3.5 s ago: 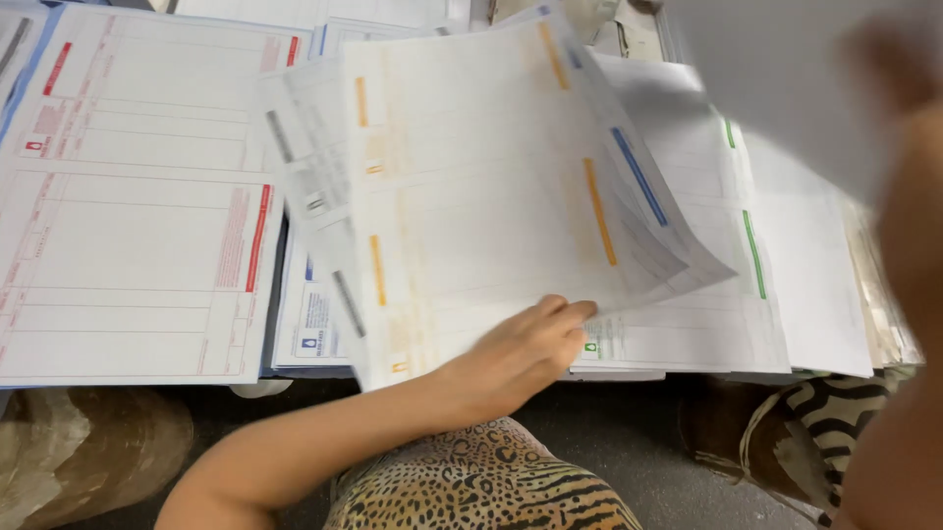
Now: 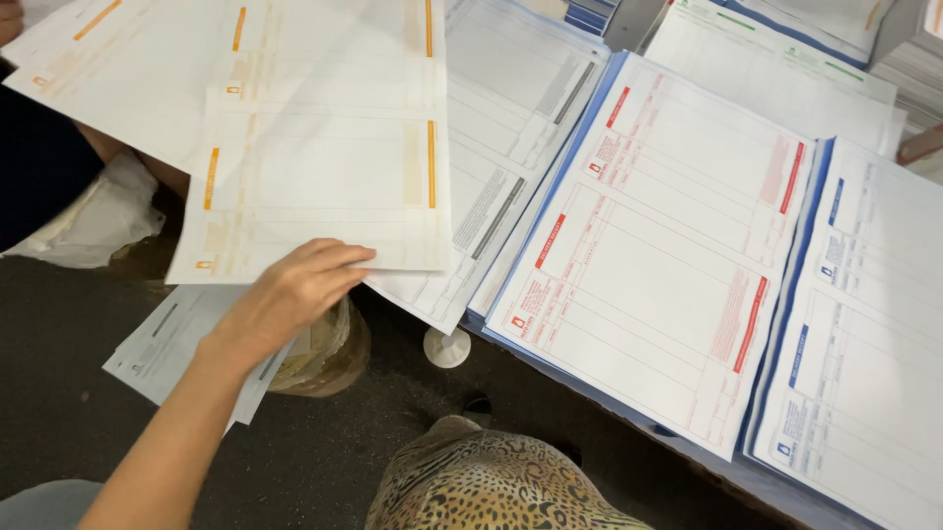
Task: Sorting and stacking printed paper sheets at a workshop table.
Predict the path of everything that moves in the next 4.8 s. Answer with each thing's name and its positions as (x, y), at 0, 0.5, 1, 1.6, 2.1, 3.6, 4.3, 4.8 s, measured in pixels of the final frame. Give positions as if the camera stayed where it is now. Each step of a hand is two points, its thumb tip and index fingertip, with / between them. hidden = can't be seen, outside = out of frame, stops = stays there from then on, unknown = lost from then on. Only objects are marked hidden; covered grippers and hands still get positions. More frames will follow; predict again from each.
orange-topped set of printed sheets: (324, 125) (324, 118) (565, 175) (590, 218) (725, 255) outside hidden hidden
left hand: (356, 280)/(366, 271) (340, 228)/(333, 234) (560, 327)/(591, 318) (565, 359)/(555, 349) (734, 396)/(794, 390) outside outside outside

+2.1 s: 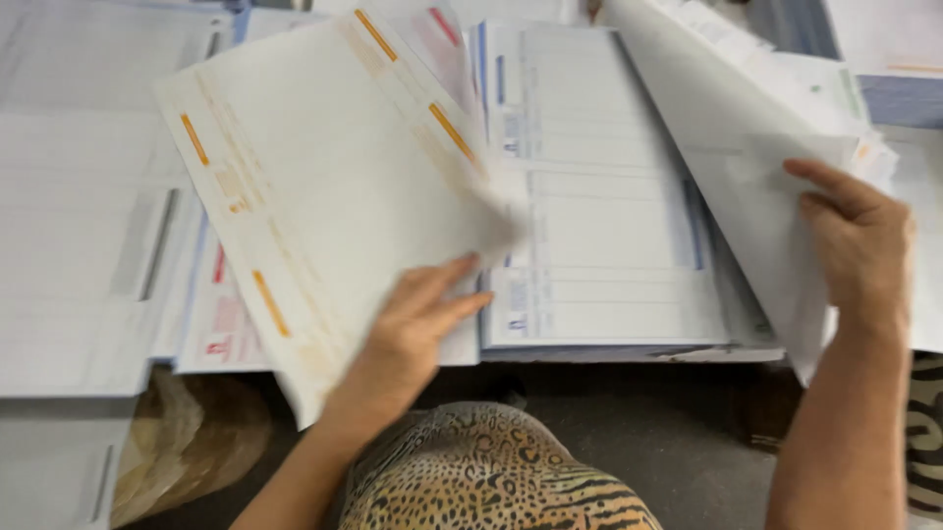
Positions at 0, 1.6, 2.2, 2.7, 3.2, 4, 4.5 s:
thick stack of collated forms: (751, 162) hidden (731, 186) (909, 116) (814, 217) (838, 124) (863, 86)
orange-topped set of printed sheets: (339, 199) (621, 164) hidden hidden hidden hidden hidden
left hand: (433, 318)/(472, 287) (711, 313)/(727, 305) (787, 314)/(761, 298) (912, 96)/(897, 93) (552, 107)/(512, 115) outside (666, 41)/outside

